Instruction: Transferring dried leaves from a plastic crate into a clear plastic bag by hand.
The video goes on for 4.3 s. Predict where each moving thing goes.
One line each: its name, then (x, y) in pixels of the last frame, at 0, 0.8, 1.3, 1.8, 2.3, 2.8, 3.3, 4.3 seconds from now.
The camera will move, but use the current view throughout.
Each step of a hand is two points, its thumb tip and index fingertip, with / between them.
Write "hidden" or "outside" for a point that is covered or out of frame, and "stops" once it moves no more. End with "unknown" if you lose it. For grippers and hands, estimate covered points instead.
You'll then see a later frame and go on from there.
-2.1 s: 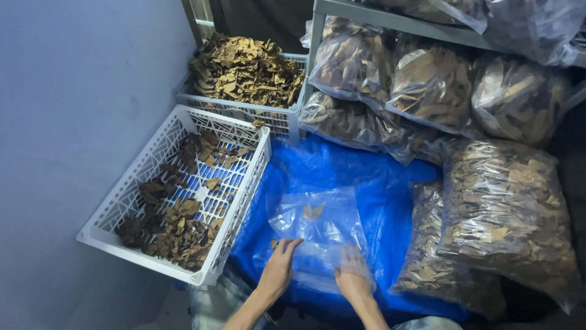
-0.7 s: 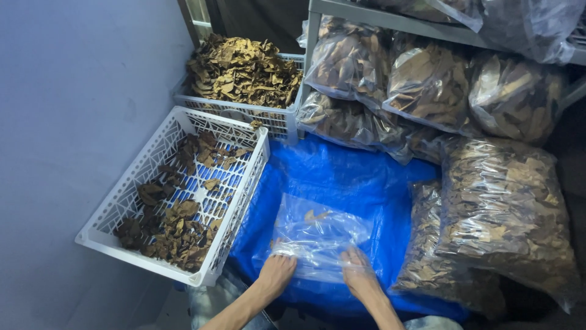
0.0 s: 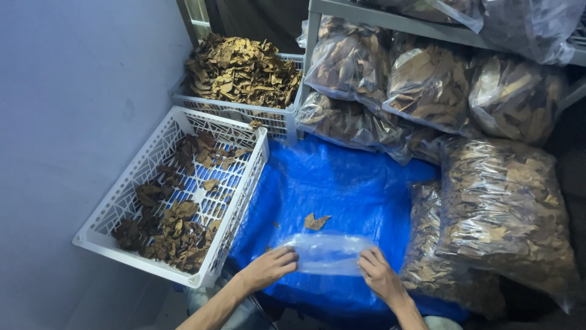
clear plastic bag: (327, 254) (329, 241) (322, 236) (317, 236) (318, 241) (328, 239) (314, 239) (309, 236)
left hand: (285, 261)/(294, 267) (300, 254)/(297, 247) (275, 256)/(295, 231) (270, 246)/(282, 228) (286, 250)/(284, 233) (295, 255)/(302, 252) (275, 253)/(295, 247) (285, 269)/(280, 237)
right hand: (359, 262)/(364, 269) (356, 247)/(355, 237) (353, 252)/(348, 230) (364, 255)/(348, 238) (361, 249)/(358, 241) (331, 267)/(324, 245) (322, 261)/(321, 244) (329, 247)/(342, 222)

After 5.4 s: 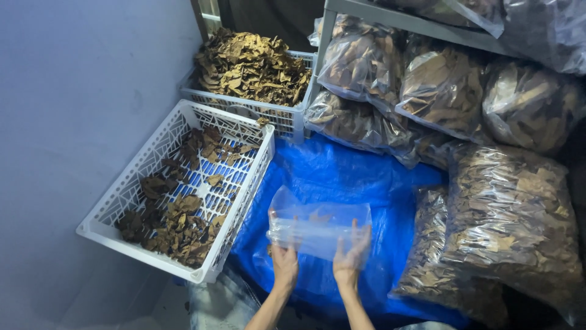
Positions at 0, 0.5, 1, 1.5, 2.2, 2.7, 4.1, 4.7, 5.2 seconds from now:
clear plastic bag: (320, 229) (314, 233) (319, 244) (322, 241) (325, 240) (309, 231) (314, 222) stops
bunch of dried leaves: hidden hidden hidden hidden hidden hidden (239, 62) (253, 68) (249, 58)
left hand: (293, 233)/(280, 215) (297, 239)/(291, 224) (287, 252)/(296, 240) (293, 254)/(305, 218) (291, 236)/(295, 226) (274, 242)/(268, 229) (223, 75)/(209, 54) (250, 81)/(243, 64) (246, 63)/(238, 43)
right hand: (341, 237)/(356, 221) (335, 241)/(360, 221) (340, 244)/(350, 231) (339, 265)/(344, 222) (335, 254)/(333, 223) (323, 231)/(320, 217) (272, 70)/(285, 52) (245, 71)/(263, 68) (244, 59)/(257, 54)

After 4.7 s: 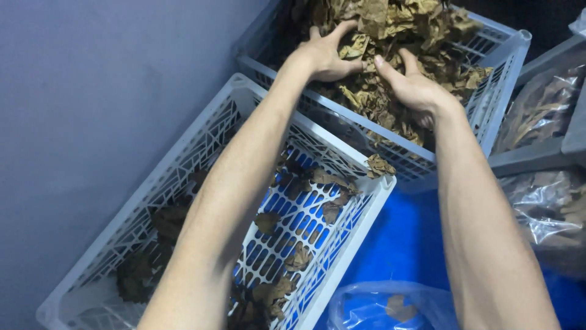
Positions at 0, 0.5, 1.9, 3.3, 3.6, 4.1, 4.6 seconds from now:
bunch of dried leaves: (380, 41) (390, 25) (298, 211) stops
bunch of dried leaves: hidden hidden (364, 51) (364, 51) (364, 51) (366, 52) (378, 50)
left hand: (364, 65)/(358, 23) (388, 46)/outside (246, 239)/(250, 202) (305, 157)/(295, 114) (346, 73)/(328, 7) (345, 102)/(331, 57) (373, 53)/(362, 11)
right hand: (376, 58)/(402, 48) (396, 44)/(413, 22) (353, 229)/(337, 216) (423, 139)/(443, 106) (384, 93)/(446, 47) (361, 102)/(394, 56) (381, 59)/(373, 56)

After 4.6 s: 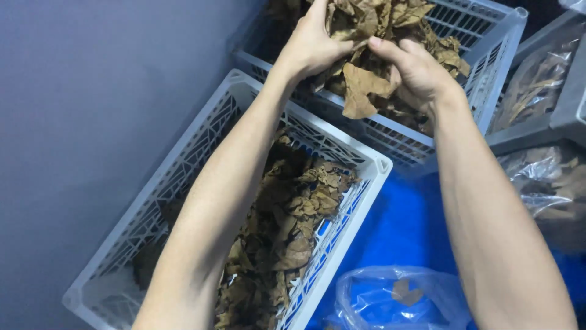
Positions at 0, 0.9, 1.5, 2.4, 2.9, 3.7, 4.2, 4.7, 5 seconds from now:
clear plastic bag: (400, 299) (400, 299) (400, 299) (400, 299) outside outside outside outside outside
single dried brown leaf: (407, 292) (407, 292) (407, 292) (407, 292) (407, 292) (407, 292) (388, 299) outside outside
bunch of dried leaves: (368, 37) (246, 224) (244, 231) stops
left hand: (362, 40)/outside (221, 305)/(215, 220) (249, 296)/(246, 241) outside/(220, 314) outside/(367, 322) outside outside outside outside/(363, 318)
right hand: (368, 44)/(363, 43) (250, 296)/(259, 225) outside/(252, 294) (356, 311)/(354, 282) outside outside (394, 320)/(387, 294) outside outside

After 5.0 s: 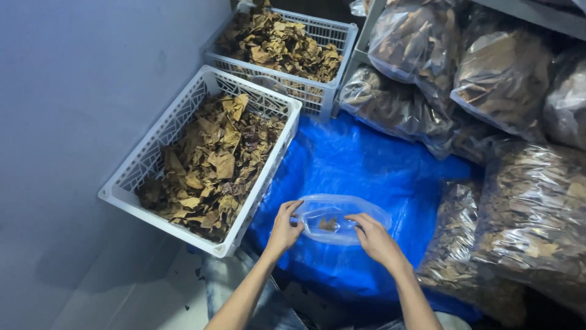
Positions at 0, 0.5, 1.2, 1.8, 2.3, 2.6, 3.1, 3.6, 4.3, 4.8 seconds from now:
clear plastic bag: (341, 219) (342, 205) stops
small handful of dried leaves: hidden hidden (226, 164) (226, 164) (234, 164) (243, 126) (315, 173) (356, 220) (355, 240) (357, 241)
left hand: (301, 225)/(304, 202) (248, 206)/(248, 189) (219, 198)/(208, 164) (207, 177)/(205, 161) (218, 187)/(217, 178) (208, 174)/(205, 174) (279, 172)/(269, 162) (356, 211)/(357, 197) (362, 228)/(367, 217) (355, 230)/(364, 222)
right hand: (356, 229)/(343, 218) (274, 173)/(267, 161) (251, 167)/(237, 146) (249, 154)/(233, 140) (243, 164)/(239, 154) (245, 132)/(242, 120) (316, 172)/(318, 161) (344, 225)/(338, 218) (362, 237)/(352, 222) (363, 243)/(366, 221)

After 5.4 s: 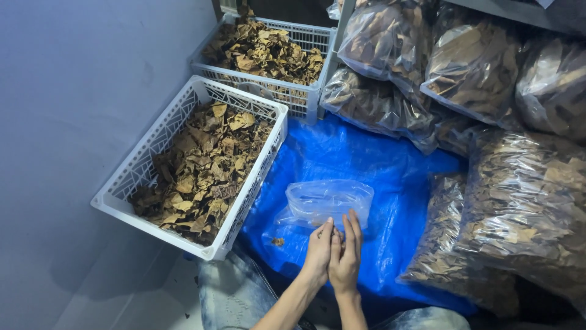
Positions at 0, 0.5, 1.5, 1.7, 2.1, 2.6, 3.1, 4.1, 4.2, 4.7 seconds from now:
clear plastic bag: (328, 204) (328, 204) (328, 204) (328, 204) (328, 204) (330, 205) (341, 215) (341, 217) (340, 216) (336, 215)
small handful of dried leaves: (337, 240) (337, 245) (334, 251) (330, 252) (340, 261) (378, 270) (368, 232) (309, 217) (309, 215) (316, 217)
left hand: (332, 219)/(337, 235) (326, 241)/(315, 223) (323, 259)/(323, 229) (316, 234)/(344, 230) (302, 226)/(340, 225) (290, 189)/(288, 183) (301, 211)/(308, 191) (298, 225)/(307, 198) (299, 226)/(308, 198) (295, 220)/(303, 195)
right hand: (336, 236)/(344, 216) (326, 246)/(318, 223) (314, 267)/(312, 239) (318, 269)/(316, 240) (327, 249)/(329, 249) (371, 256)/(364, 269) (362, 222)/(357, 236) (304, 224)/(304, 219) (302, 224)/(302, 219) (326, 215)/(317, 210)

